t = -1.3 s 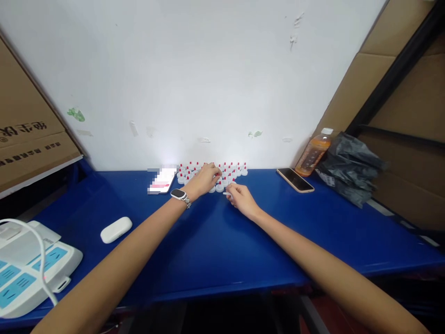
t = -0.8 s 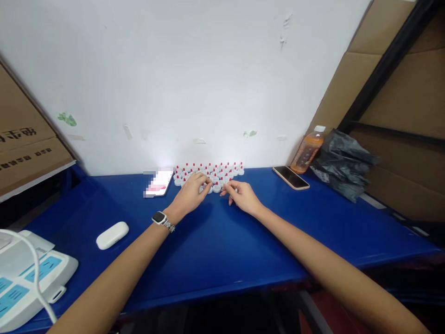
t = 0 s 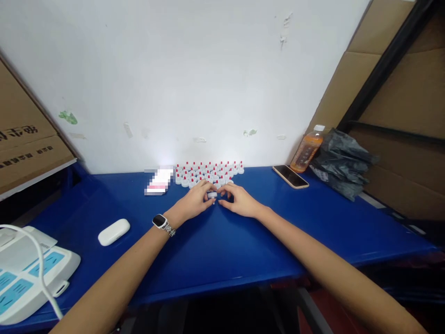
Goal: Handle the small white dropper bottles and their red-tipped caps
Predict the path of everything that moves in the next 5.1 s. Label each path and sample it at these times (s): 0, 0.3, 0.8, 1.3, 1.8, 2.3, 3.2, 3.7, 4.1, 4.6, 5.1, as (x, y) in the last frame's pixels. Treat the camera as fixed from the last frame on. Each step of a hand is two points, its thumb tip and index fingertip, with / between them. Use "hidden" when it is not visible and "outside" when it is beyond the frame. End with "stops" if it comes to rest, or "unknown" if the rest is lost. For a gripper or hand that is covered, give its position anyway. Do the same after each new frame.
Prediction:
small white dropper bottle: (213, 195) (221, 199) stops
small white dropper bottle: hidden hidden hidden (230, 184) (221, 187) (228, 199) (229, 198) (233, 188) (232, 188) (230, 189) (229, 190)
left hand: (216, 198)/(217, 193) (224, 196)/(221, 197) (219, 194)/(218, 198) (220, 190)/(219, 194) (222, 188)/(225, 183) (222, 196)/(222, 197) (223, 197)/(220, 199) (207, 172)/(206, 185) (217, 175)/(218, 176) (211, 185)/(210, 189) (218, 196)/(218, 198)
right hand: (221, 202)/(218, 195) (222, 207)/(215, 191) (223, 195)/(224, 192) (228, 182)/(228, 182) (221, 188)/(220, 192) (226, 195)/(222, 190) (220, 189)/(223, 195) (233, 182)/(232, 180) (231, 180)/(231, 184) (222, 179)/(220, 184) (228, 189)/(226, 184)

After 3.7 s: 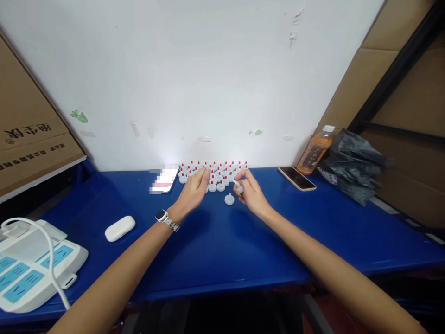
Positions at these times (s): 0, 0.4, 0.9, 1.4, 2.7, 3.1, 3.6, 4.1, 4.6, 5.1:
small white dropper bottle: hidden hidden hidden hidden (226, 186) (230, 198) (239, 183) (228, 180) (225, 182) (225, 183)
left hand: (212, 172)/(211, 185) (222, 175)/(222, 175) (216, 185)/(214, 189) (223, 196)/(222, 198) (219, 187)/(222, 179) (225, 194)/(222, 195) (205, 169)/(204, 181) (221, 175)/(221, 175) (209, 185)/(207, 188) (213, 189)/(212, 192)
right hand: (238, 182)/(238, 181) (236, 180)/(236, 185) (227, 179)/(225, 184) (233, 189)/(231, 184) (225, 179)/(227, 196) (222, 181)/(226, 198) (237, 172)/(237, 177) (235, 172)/(227, 179) (223, 176)/(221, 180) (228, 181)/(222, 181)

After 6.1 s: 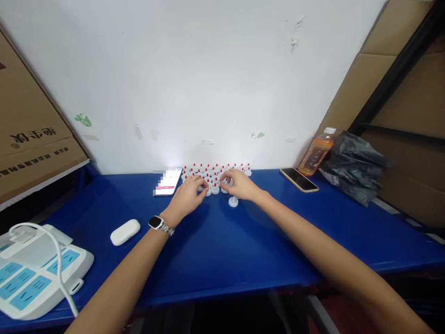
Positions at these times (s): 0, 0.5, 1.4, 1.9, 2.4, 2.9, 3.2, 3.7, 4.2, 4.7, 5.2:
small white dropper bottle: hidden (222, 187) (235, 195) (231, 193) (239, 180) (233, 180) (223, 184) (218, 187) (214, 189) (216, 190) hidden
left hand: (208, 188)/(208, 190) (207, 186)/(206, 189) (228, 195)/(227, 198) (228, 191)/(227, 197) (215, 176)/(215, 183) (222, 174)/(223, 175) (223, 183)/(225, 181) (220, 182)/(221, 184) (203, 178)/(202, 182) (201, 183)/(202, 185) (199, 180)/(200, 183)
right hand: (221, 184)/(221, 182) (218, 182)/(218, 183) (225, 182)/(229, 186) (225, 182)/(225, 185) (239, 172)/(239, 178) (234, 173)/(233, 181) (222, 180)/(221, 181) (219, 185)/(220, 187) (215, 186)/(217, 188) (214, 185)/(215, 185) (203, 188)/(206, 189)

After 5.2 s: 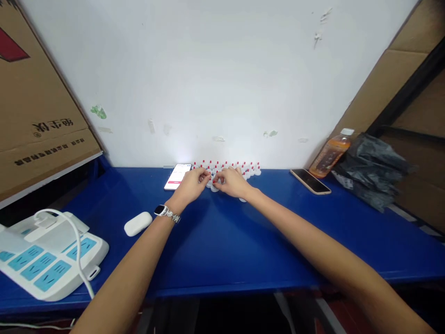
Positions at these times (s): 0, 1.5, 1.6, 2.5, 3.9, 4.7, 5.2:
small white dropper bottle: (243, 199) (243, 199) (243, 199) (243, 199) (232, 197) (219, 188) (221, 186)
small white dropper bottle: (215, 186) (239, 182) (238, 183) (257, 176) hidden hidden hidden
left hand: (211, 177)/(211, 179) (233, 180)/(225, 191) (234, 180)/(228, 192) (234, 168)/(230, 174) (234, 193)/(237, 193) (219, 186)/(223, 186) (220, 183)/(223, 183)
right hand: (214, 184)/(216, 185) (235, 186)/(239, 189) (237, 182)/(239, 190) (258, 165)/(258, 178) (250, 187)/(246, 184) (247, 195)/(246, 187) (246, 186)/(246, 181)

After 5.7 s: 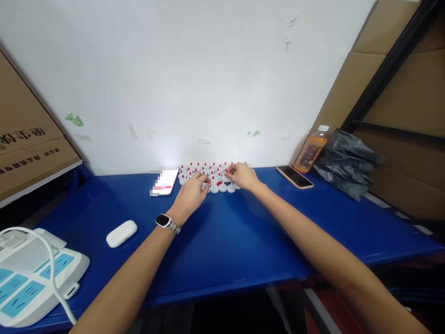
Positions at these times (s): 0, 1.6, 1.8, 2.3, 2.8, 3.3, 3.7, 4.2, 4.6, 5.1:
small white dropper bottle: (227, 178) (240, 182) (237, 182) (232, 176) (226, 178) stops
left hand: (210, 184)/(211, 185) (200, 169)/(200, 179) (218, 178)/(216, 183) (216, 176)/(219, 176) (213, 187)/(217, 187) (215, 189)/(219, 190) (215, 190)/(219, 191) (215, 191)/(219, 192) (215, 191)/(219, 192) (219, 191)/(223, 192)
right hand: (226, 174)/(228, 175) (240, 171)/(238, 183) (238, 171)/(234, 180) (235, 167)/(232, 173) (226, 173)/(225, 176) (227, 175)/(225, 177) (226, 174)/(224, 177) (225, 175)/(222, 177) (228, 172)/(225, 170) (233, 175)/(233, 175)

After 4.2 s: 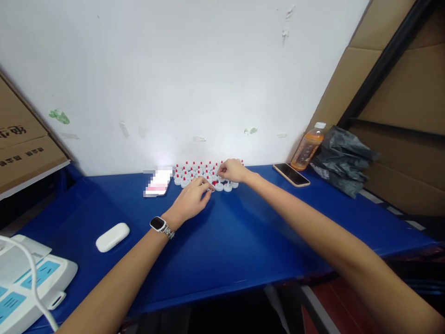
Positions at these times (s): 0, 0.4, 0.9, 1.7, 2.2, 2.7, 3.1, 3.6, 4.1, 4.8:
small white dropper bottle: hidden hidden (231, 175) (231, 199) (232, 197) (245, 179) (230, 173) (224, 171) hidden hidden
left hand: (210, 190)/(215, 191) (211, 190)/(215, 191) (214, 190)/(219, 191) (225, 195)/(228, 188) (227, 195)/(226, 198) (201, 174)/(200, 186) (216, 187)/(214, 194) (214, 188)/(218, 190) (218, 175)/(221, 172) (195, 189)/(197, 189)
right hand: (221, 174)/(218, 176) (224, 170)/(221, 169) (229, 174)/(229, 174) (222, 190)/(227, 202) (223, 182)/(230, 197) (240, 169)/(242, 181) (229, 161)/(226, 175) (222, 165)/(224, 169) (236, 171)/(235, 177) (214, 173)/(215, 173)

